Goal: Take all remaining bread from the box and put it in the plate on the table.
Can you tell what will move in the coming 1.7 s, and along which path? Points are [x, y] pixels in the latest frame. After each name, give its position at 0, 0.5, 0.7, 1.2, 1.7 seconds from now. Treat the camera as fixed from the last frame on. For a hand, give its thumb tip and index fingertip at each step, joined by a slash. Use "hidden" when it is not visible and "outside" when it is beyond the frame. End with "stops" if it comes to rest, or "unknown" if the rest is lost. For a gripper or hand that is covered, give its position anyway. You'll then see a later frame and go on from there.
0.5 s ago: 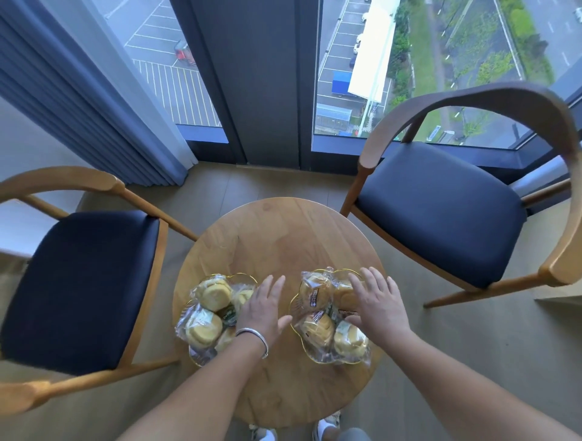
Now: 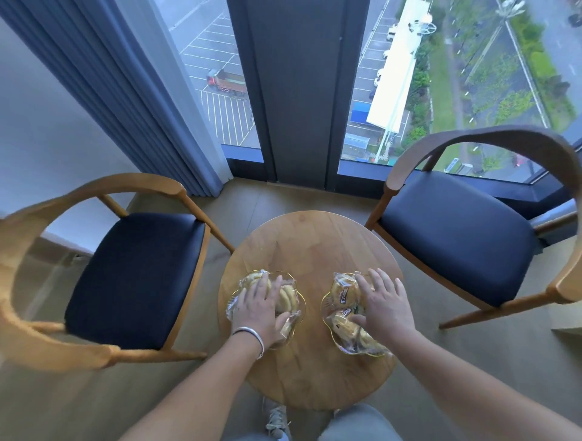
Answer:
gold wire plate of wrapped pale round cakes: [266, 309] [266, 309] [266, 309] [266, 309] [278, 303]
left hand: [288, 309]/[277, 273] [251, 328]/[239, 294] [247, 337]/[230, 301] [256, 344]/[240, 303] [267, 334]/[252, 293]
right hand: [346, 312]/[357, 270] [333, 333]/[352, 293] [345, 352]/[368, 312] [350, 357]/[376, 316] [345, 342]/[368, 307]

